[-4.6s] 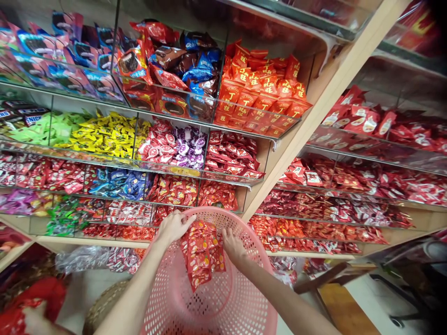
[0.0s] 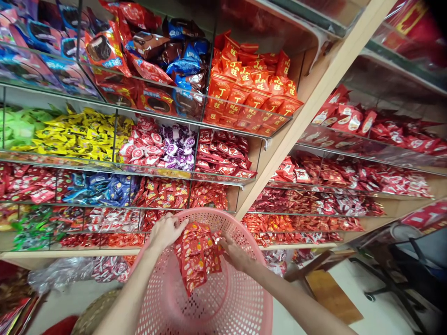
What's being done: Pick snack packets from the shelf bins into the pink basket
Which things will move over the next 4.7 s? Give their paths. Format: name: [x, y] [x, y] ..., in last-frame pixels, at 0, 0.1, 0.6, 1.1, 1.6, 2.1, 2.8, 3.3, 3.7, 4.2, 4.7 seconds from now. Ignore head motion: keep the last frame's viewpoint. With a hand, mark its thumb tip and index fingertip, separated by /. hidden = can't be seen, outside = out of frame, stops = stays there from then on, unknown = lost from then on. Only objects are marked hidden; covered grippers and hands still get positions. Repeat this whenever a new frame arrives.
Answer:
small red snack packet: hidden hidden hidden hidden [216, 216] [211, 232] [215, 227] [217, 237] hidden hidden hidden
right hand: [227, 254]/[217, 245] [227, 250]/[217, 242] [223, 201]/[224, 199] [224, 198]/[224, 197] [221, 218]/[221, 216] [228, 222]/[219, 222] [218, 231]/[220, 215] [226, 244]/[214, 225] [217, 241]/[207, 227] [207, 201]/[205, 200] [203, 192]/[204, 199]

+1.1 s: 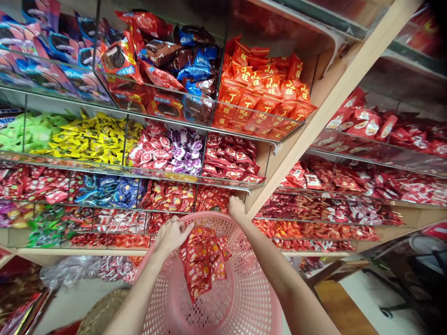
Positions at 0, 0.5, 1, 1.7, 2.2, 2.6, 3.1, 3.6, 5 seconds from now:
small red snack packet: hidden [223, 221] [218, 238] [222, 232] [223, 243] hidden hidden hidden hidden
right hand: [231, 202]/[230, 201] [228, 224]/[228, 221] [235, 228]/[226, 228] [225, 236]/[226, 220] [232, 250]/[220, 229] [223, 246]/[213, 231] [213, 204]/[211, 204] [209, 196]/[210, 202] [231, 241]/[225, 239]

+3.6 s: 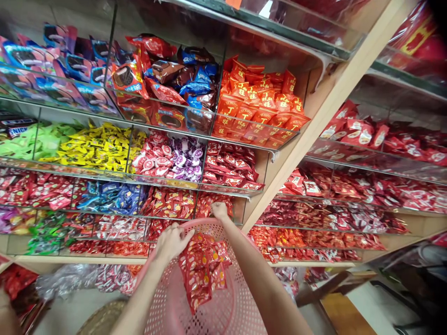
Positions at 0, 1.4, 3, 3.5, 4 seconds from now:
right hand: [210, 202]/[210, 209] [231, 249]/[225, 247] unknown

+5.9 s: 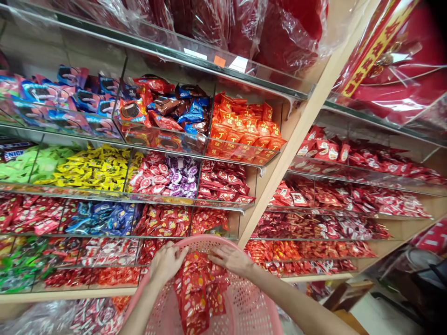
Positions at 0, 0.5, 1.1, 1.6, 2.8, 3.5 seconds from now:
pink plastic basket: [203, 302] [203, 298] [199, 282] [202, 288] [203, 304] [201, 306]
small red snack packet: hidden hidden hidden hidden [221, 247] [224, 271]
right hand: [221, 261]/[207, 257] [224, 232]/[221, 227] [222, 229]/[221, 225] unknown

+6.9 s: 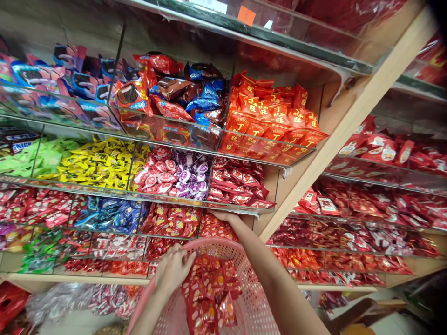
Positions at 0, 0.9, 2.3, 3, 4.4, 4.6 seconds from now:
pink plastic basket: [207, 302] [212, 313] [207, 334] [207, 334] [208, 324] [209, 324]
small red snack packet: hidden [217, 224] [228, 279] hidden hidden hidden

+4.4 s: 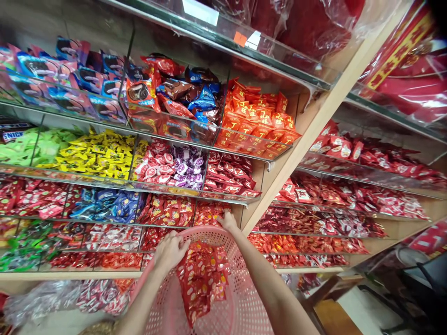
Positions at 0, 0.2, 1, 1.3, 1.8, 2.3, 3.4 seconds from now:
small red snack packet: [219, 217] [218, 219] [213, 233] [210, 243] hidden hidden hidden

